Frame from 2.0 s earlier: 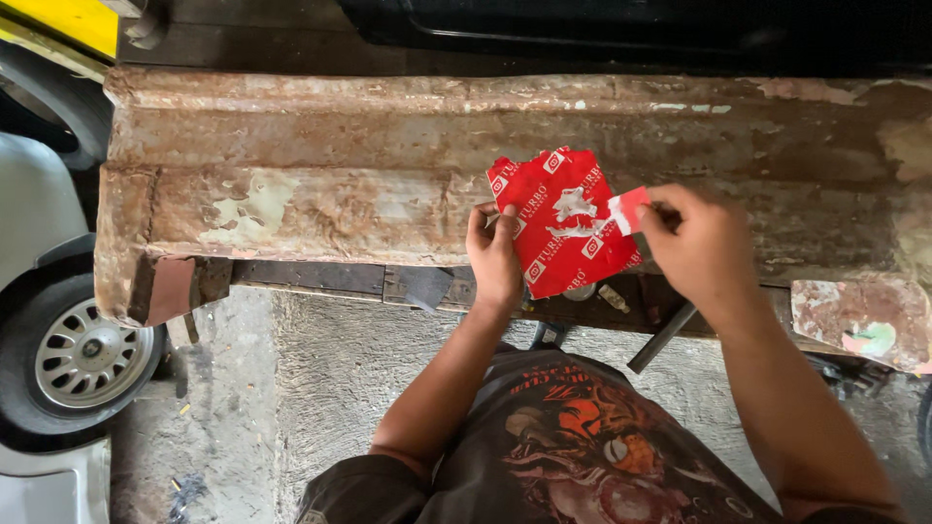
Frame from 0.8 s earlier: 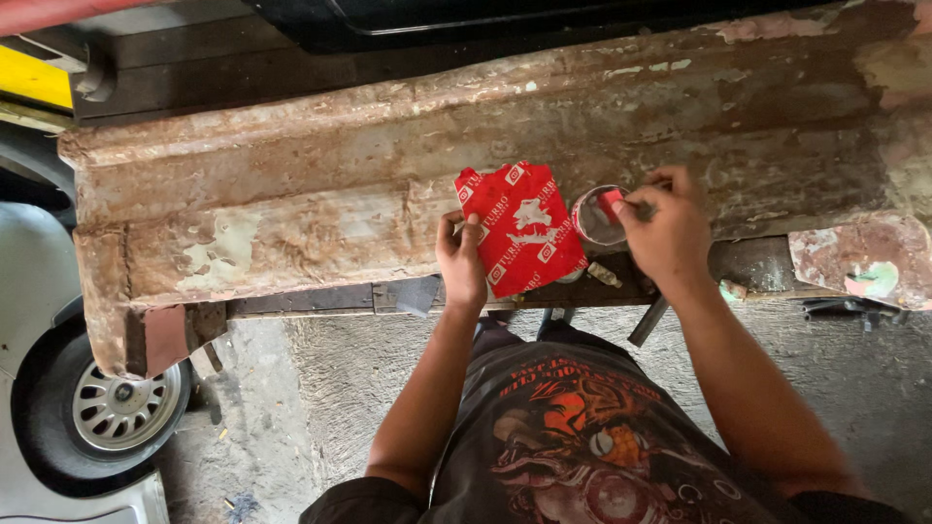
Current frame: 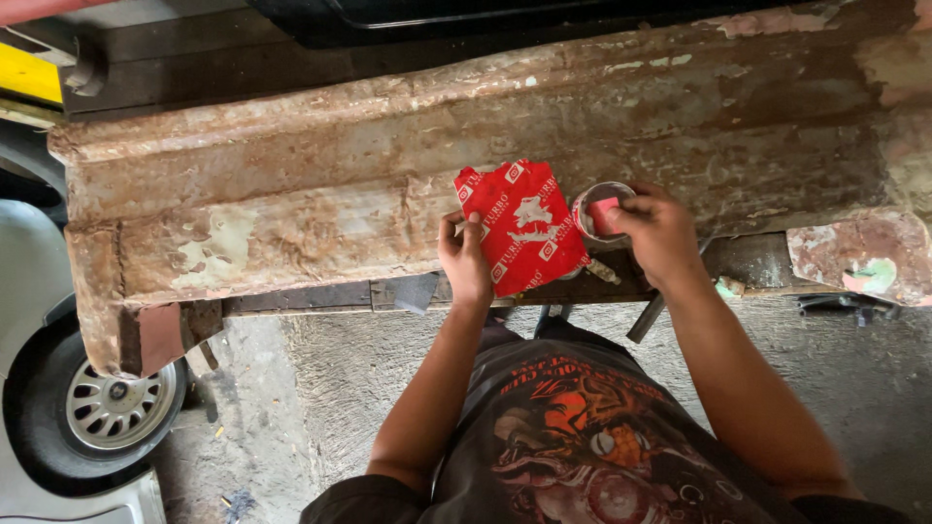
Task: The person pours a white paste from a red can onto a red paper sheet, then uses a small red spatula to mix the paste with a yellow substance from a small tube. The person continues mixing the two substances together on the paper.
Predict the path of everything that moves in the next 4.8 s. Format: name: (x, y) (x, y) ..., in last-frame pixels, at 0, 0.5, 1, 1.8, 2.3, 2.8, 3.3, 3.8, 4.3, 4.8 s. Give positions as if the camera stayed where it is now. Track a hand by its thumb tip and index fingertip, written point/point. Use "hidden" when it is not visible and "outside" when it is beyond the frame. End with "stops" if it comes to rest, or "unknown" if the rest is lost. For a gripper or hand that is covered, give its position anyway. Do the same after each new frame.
red printed paper sheet: (521, 226) (523, 224) (521, 223) (520, 224) (522, 224) (521, 224) (505, 223) (556, 204) (562, 213) (589, 216)
small red spatula: (604, 215) (614, 211) (613, 209) (622, 203) (611, 207) (611, 207) (640, 186) (633, 171) (568, 203) (586, 192)
left hand: (473, 208)/(471, 210) (475, 207)/(472, 210) (474, 205)/(472, 209) (474, 207)/(472, 209) (474, 206)/(473, 208) (474, 207)/(471, 209) (451, 210)/(451, 213) (497, 189)/(507, 183) (511, 191)/(523, 187) (531, 190)/(542, 182)
right hand: (597, 196)/(598, 189) (613, 189)/(607, 188) (616, 185)/(611, 179) (628, 185)/(626, 179) (607, 193)/(606, 181) (612, 187)/(603, 182) (657, 167)/(646, 155) (666, 163)/(660, 154) (580, 203)/(583, 193) (595, 193)/(603, 180)

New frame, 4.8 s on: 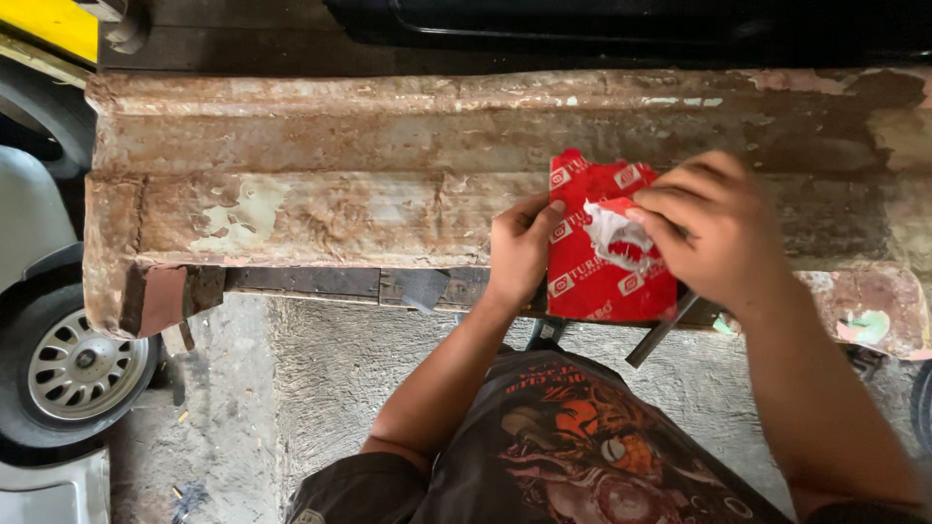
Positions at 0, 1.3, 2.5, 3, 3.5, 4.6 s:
red printed paper sheet: (609, 237) (600, 255) (594, 234) (591, 228) (591, 223) (584, 210)
small red spatula: (616, 211) (642, 213) (653, 217) (667, 218) (679, 220) (715, 156)
left hand: (557, 206)/(567, 200) (553, 218)/(564, 216) (534, 192)/(551, 189) (534, 196)/(556, 193) (537, 195)/(561, 190) (513, 178)/(530, 174)
right hand: (625, 213)/(635, 202) (649, 216)/(659, 214) (688, 227)/(672, 222) (689, 216)/(681, 224) (692, 219)/(690, 233) (735, 182)/(736, 166)

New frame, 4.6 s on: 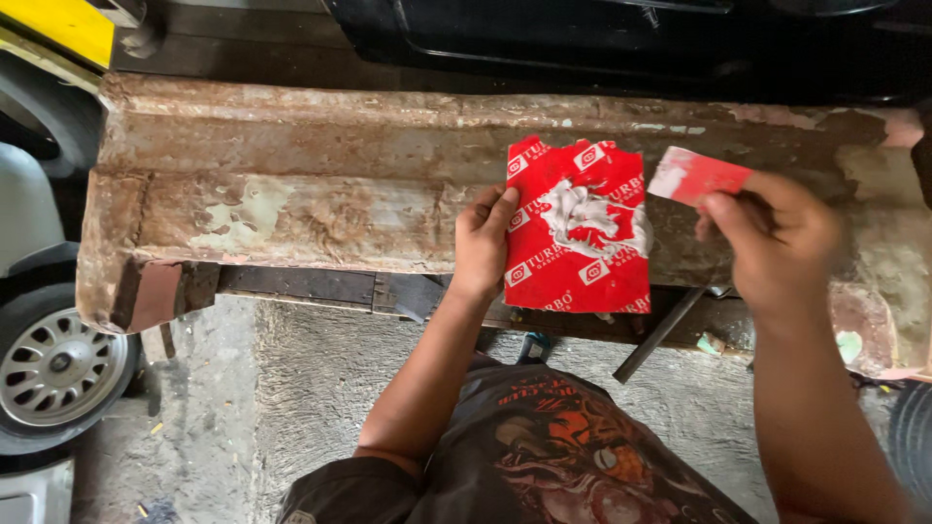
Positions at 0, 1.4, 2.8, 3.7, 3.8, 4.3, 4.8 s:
red printed paper sheet: (577, 226) (550, 220) (577, 253) (518, 253) (517, 253) (515, 239) (512, 237)
small red spatula: (699, 178) (645, 222) (615, 215) (549, 216) (547, 218) (538, 209) (531, 208)
left hand: (510, 192)/(526, 190) (490, 226)/(496, 214) (536, 220)/(543, 213) (475, 222)/(488, 221) (476, 222)/(488, 220) (475, 233)/(476, 200) (479, 247)/(470, 214)
right hand: (717, 201)/(718, 187) (656, 238)/(663, 233) (629, 216)/(621, 183) (580, 268)/(581, 241) (566, 268)/(564, 244) (544, 242)/(546, 218) (546, 262)/(556, 231)

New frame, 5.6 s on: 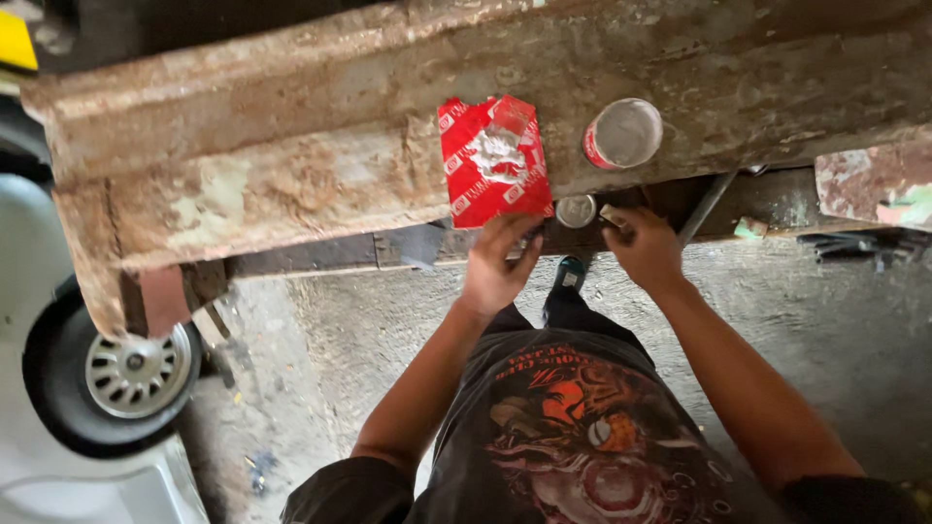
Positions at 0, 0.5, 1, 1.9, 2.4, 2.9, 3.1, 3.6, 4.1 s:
round metal can lid: (575, 210) (573, 209) (574, 211) (648, 190) (659, 167) (688, 145) (680, 118) (629, 115) (623, 119)
left hand: (541, 238)/(539, 216) (551, 232)/(526, 194) (549, 235)/(526, 190) (640, 223)/(629, 148) (643, 205)/(627, 136) (611, 178)/(579, 122) (588, 156)/(552, 99) (588, 152)/(563, 88) (590, 145)/(587, 82)
right hand: (589, 216)/(598, 191) (552, 230)/(569, 168) (548, 227)/(570, 157) (640, 225)/(669, 147) (651, 205)/(692, 110) (684, 164)/(713, 82) (666, 138)/(700, 46) (602, 148)/(632, 53) (594, 150)/(620, 63)

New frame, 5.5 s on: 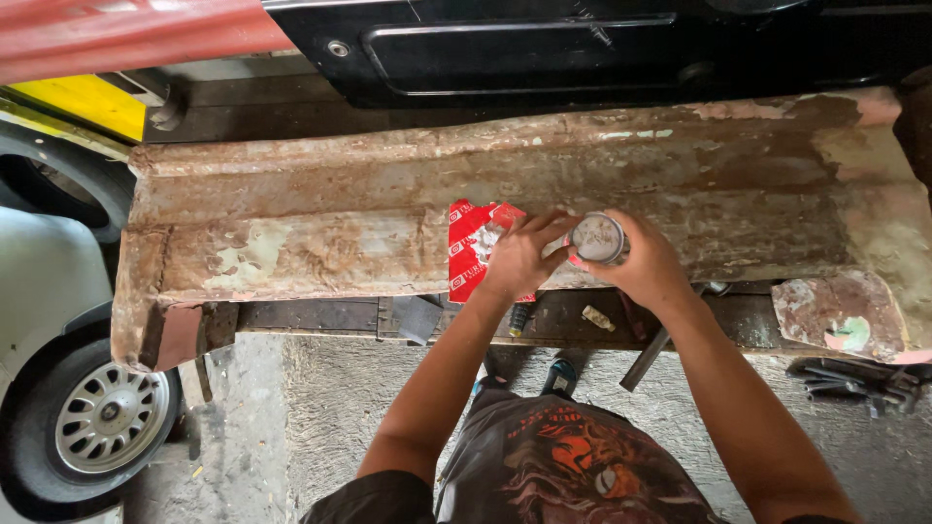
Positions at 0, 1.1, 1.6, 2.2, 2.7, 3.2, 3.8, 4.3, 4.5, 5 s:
red can of white paste: (594, 245) (618, 347) (577, 323) (567, 316) stops
round metal can lid: (597, 237) (615, 343) (575, 320) (568, 314) stops
small tube of yellow hardener: (597, 317) (597, 317) (597, 317) (597, 317) (595, 317) (621, 325) (603, 268) (560, 263) (546, 271) (547, 266)
left hand: (576, 250)/(583, 213) (594, 348)/(595, 320) (562, 315)/(560, 287) (545, 313)/(544, 276) (556, 319)/(548, 282) (586, 331)/(585, 297) (587, 273)/(588, 259) (565, 263)/(570, 250) (552, 267)/(564, 259) (554, 267)/(561, 264)
right hand: (571, 260)/(597, 201) (607, 371)/(617, 300) (552, 329)/(561, 259) (563, 312)/(566, 253) (580, 308)/(584, 284) (612, 325)/(609, 297) (608, 263)/(602, 242) (576, 253)/(577, 249) (569, 268)/(574, 256) (556, 252)/(565, 256)

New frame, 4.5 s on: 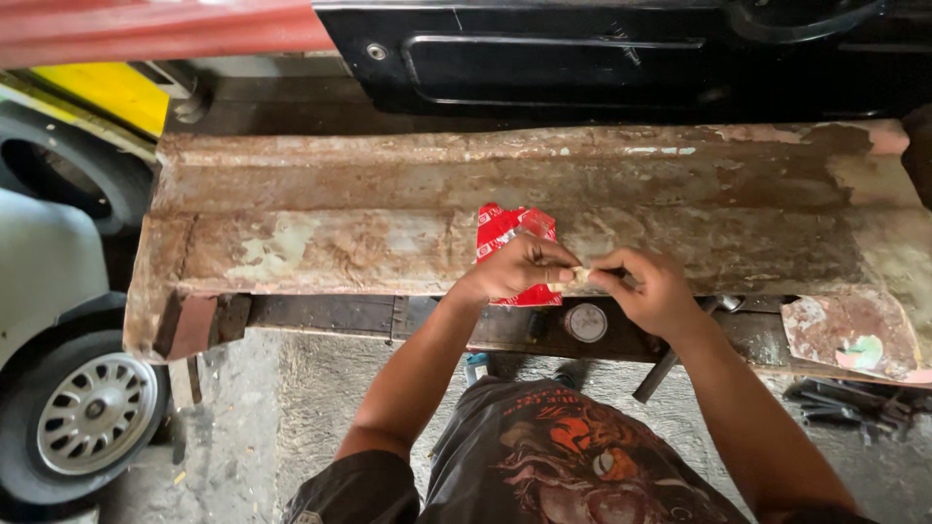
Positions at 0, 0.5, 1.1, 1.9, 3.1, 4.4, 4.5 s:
small tube of yellow hardener: (569, 278) (569, 274) (576, 260) (579, 298) (580, 298) (569, 262) (569, 261)
tiny tube cap: hidden hidden hidden hidden (607, 297) (622, 253) (623, 253)
left hand: (574, 275)/(585, 268) (576, 276)/(581, 273) (576, 265)/(577, 260) (585, 280)/(592, 300) (585, 283)/(597, 300) (578, 269)/(575, 251) (577, 271)/(574, 253)
right hand: (593, 276)/(598, 265) (579, 260)/(587, 265) (588, 247)/(595, 248) (586, 296)/(609, 287) (610, 313)/(608, 292) (603, 247)/(611, 224) (604, 248)/(615, 222)

